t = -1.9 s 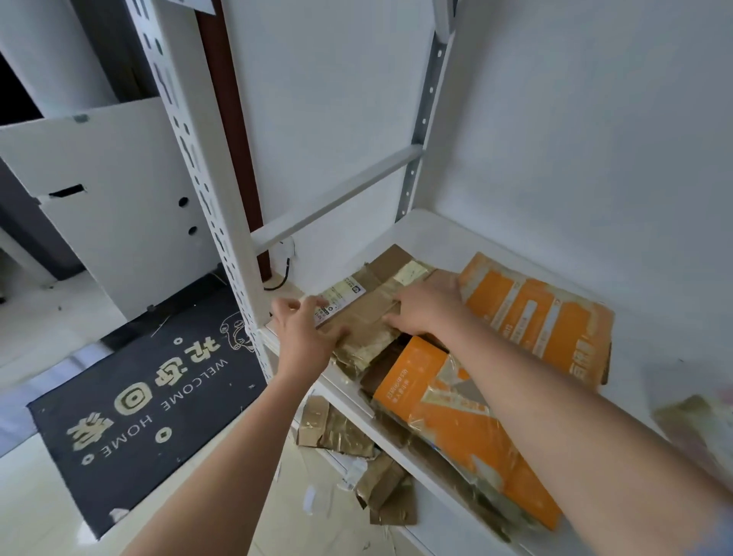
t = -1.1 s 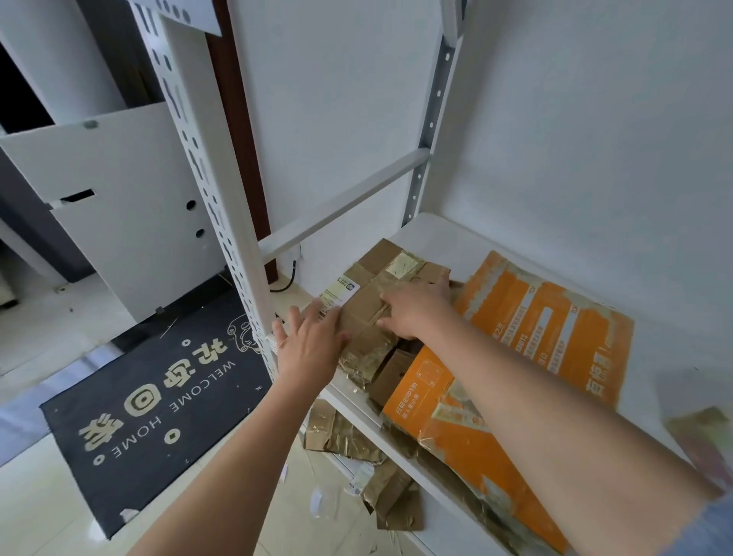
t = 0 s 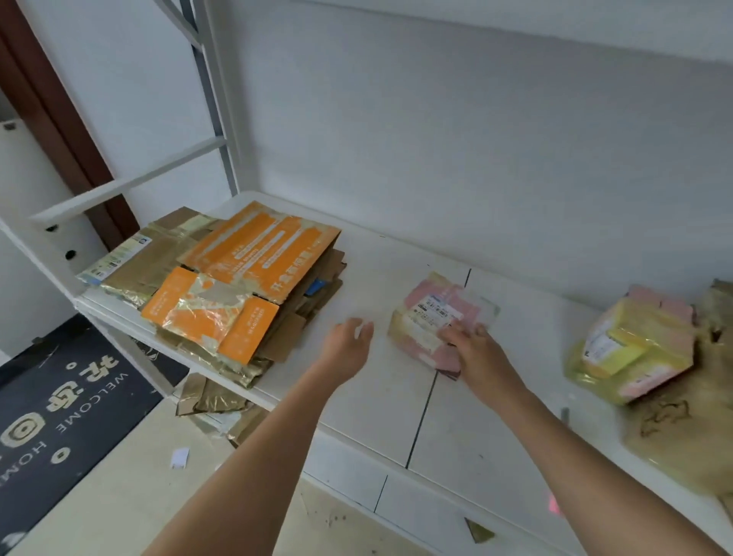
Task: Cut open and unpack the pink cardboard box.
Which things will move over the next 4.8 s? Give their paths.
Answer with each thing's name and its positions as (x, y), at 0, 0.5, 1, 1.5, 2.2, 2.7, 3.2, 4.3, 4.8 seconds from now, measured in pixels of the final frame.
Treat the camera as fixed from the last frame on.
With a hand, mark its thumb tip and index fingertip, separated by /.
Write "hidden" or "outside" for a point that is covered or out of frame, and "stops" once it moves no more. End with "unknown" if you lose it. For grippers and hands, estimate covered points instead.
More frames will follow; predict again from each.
pink cardboard box: (441, 324) (417, 367) (442, 396) (439, 391) (442, 398) (443, 397) (440, 389) (442, 387) (429, 390)
pink utility knife: (558, 476) (558, 476) (564, 470) (634, 393) (555, 365) (551, 380) (573, 398) outside (696, 479)
left hand: (370, 322)/(362, 322) (438, 317)/(414, 301) (525, 397)/(487, 345) (498, 381)/(463, 329) (492, 373)/(467, 330) (467, 351)/(457, 340) (466, 348)/(456, 350) (488, 364)/(484, 323) (506, 443)/(535, 356)
right hand: (466, 351)/(439, 332) (516, 402)/(510, 386) (596, 484)/(576, 455) (594, 368)/(603, 373) (518, 345)/(524, 355) (517, 353)/(522, 358) (528, 379)/(540, 389) (713, 448)/(706, 460) (657, 440)/(659, 445)

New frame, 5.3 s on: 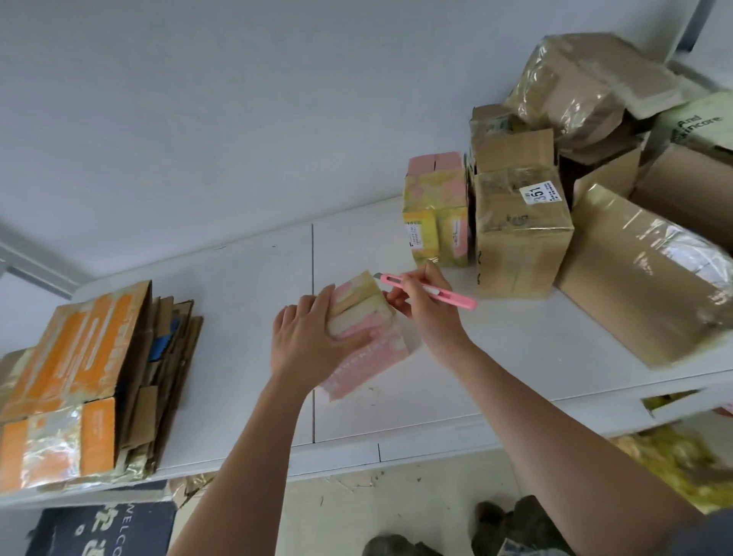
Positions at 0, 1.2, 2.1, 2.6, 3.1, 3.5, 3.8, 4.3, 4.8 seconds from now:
pink utility knife: (427, 291) (432, 290) (427, 300) (420, 288) (431, 299) (440, 310) (454, 310) (448, 332) (432, 310)
left hand: (374, 331)/(330, 283) (375, 329)/(333, 286) (375, 329)/(333, 288) (374, 329)/(332, 290) (376, 331)/(333, 292) (376, 331)/(334, 290) (377, 328)/(331, 289) (304, 304)/(294, 302) (327, 316)/(319, 284)
right hand: (402, 279)/(405, 285) (406, 279)/(412, 288) (391, 290)/(410, 298) (397, 279)/(408, 286) (402, 289)/(417, 295) (408, 300)/(425, 305) (420, 306)/(434, 313) (417, 314)/(426, 323) (401, 294)/(410, 303)

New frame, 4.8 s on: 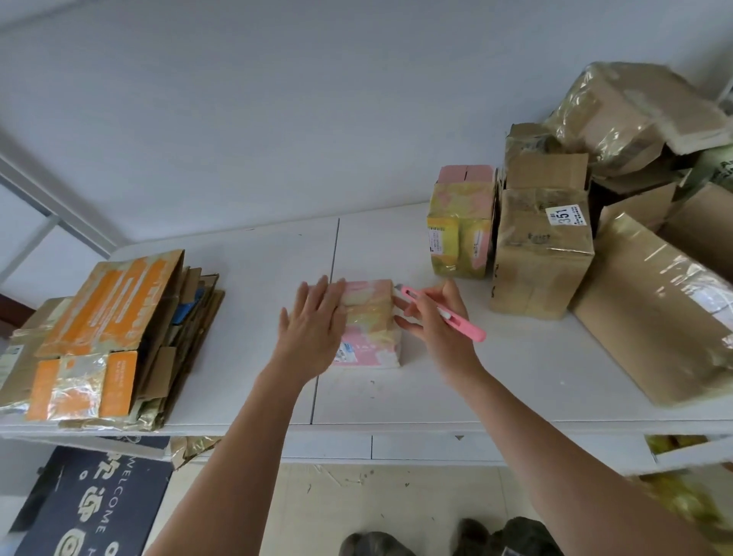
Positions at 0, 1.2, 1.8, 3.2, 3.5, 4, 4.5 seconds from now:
pink cardboard box: (364, 323) (362, 325) (361, 326) (327, 343) (332, 344) (344, 335) (344, 339)
pink utility knife: (442, 313) (442, 333) (447, 350) (463, 340) stops
left hand: (341, 305)/(338, 274) (366, 322)/(340, 276) (366, 321)/(340, 277) (318, 348)/(278, 314) (316, 349)/(281, 312) (326, 344)/(291, 301) (330, 321)/(297, 300)
right hand: (415, 294)/(422, 304) (412, 312)/(420, 326) (414, 334)/(425, 347) (324, 338)/(351, 314) (338, 319)/(361, 324) (375, 303)/(370, 292) (352, 326)/(363, 308)

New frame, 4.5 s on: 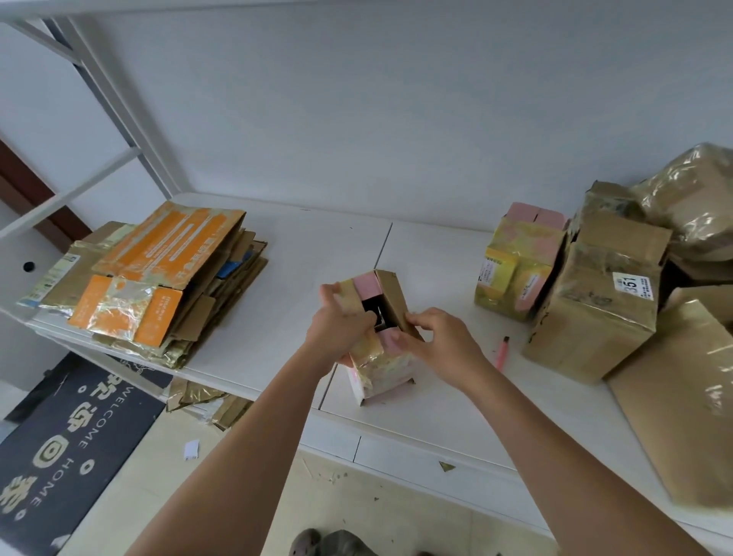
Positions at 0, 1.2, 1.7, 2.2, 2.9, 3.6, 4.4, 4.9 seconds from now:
pink cardboard box: (377, 338) (396, 310) (372, 320) (361, 359) (342, 316) (32, 236) (89, 272) (102, 274)
left hand: (369, 317)/(342, 288) (359, 301)/(314, 266) (314, 339)/(326, 325) (307, 359)/(307, 348) (296, 306)/(301, 314) outside/(1, 268) (85, 283)/(77, 272) (98, 291)/(98, 272)
right hand: (390, 329)/(402, 314) (451, 288)/(444, 316) (428, 321)/(413, 295) (374, 376)/(374, 360) (363, 350)/(365, 311) (95, 221)/(97, 201) (103, 274)/(120, 260) (105, 287)/(128, 263)

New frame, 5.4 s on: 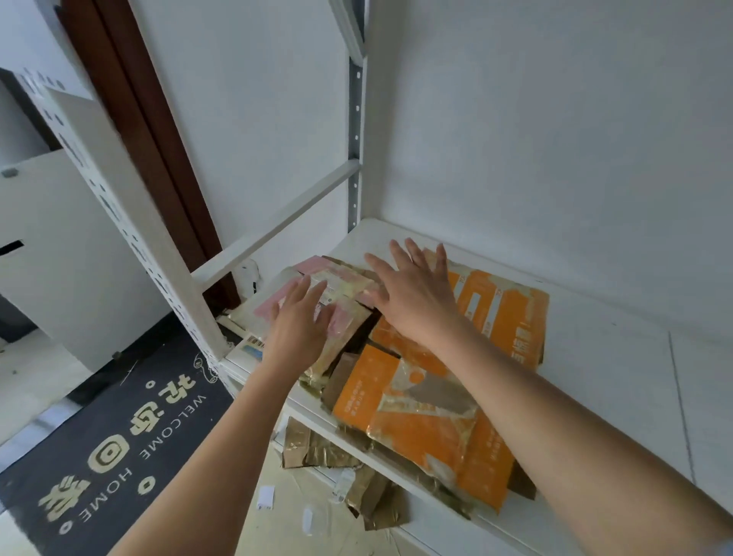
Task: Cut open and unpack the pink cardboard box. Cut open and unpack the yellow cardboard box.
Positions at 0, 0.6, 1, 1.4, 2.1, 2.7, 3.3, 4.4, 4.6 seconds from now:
pink cardboard box: (315, 304) (363, 299) stops
left hand: (331, 301)/(321, 276) outside/(727, 371) outside outside outside outside outside outside outside
right hand: (364, 284)/(365, 248) outside outside outside outside outside outside outside outside

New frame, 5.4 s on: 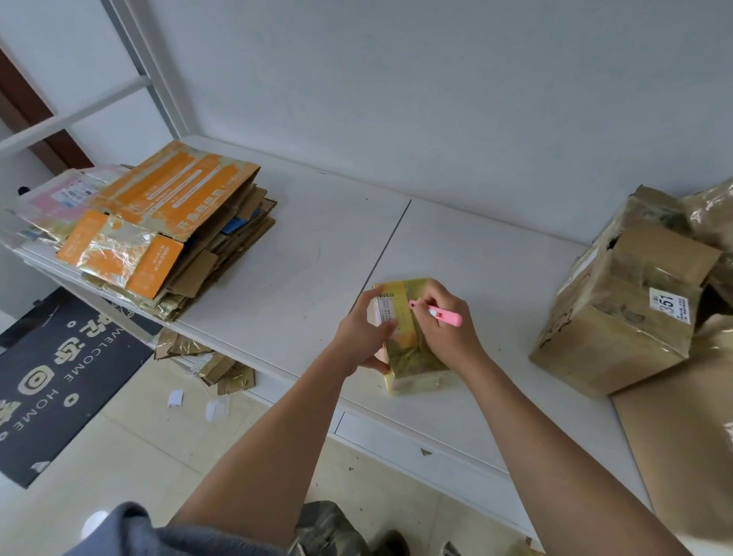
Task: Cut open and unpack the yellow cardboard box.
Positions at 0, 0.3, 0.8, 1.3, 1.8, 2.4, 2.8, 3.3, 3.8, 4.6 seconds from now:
yellow cardboard box with pink flaps: (410, 336) (411, 335) (412, 336) (408, 334) (423, 327) (413, 326) (419, 319) stops
pink utility knife: (439, 313) (458, 351) (487, 412) (521, 406) (542, 356) (526, 362) (540, 362) (516, 334) (511, 328) (513, 345)
left hand: (394, 320)/(384, 289) (394, 319)/(384, 288) (391, 318)/(382, 284) (387, 325)/(374, 283) (388, 302)/(363, 329) (379, 311)/(357, 302) (440, 331)/(419, 280) (432, 339)/(417, 280) stops
right hand: (418, 302)/(431, 313) (430, 336)/(441, 350) (455, 381)/(463, 403) (504, 370)/(498, 384) (523, 319)/(522, 333) (505, 330)/(504, 342) (515, 335)/(511, 335) (497, 313)/(495, 326) (494, 308)/(495, 322) (492, 323)/(494, 338)

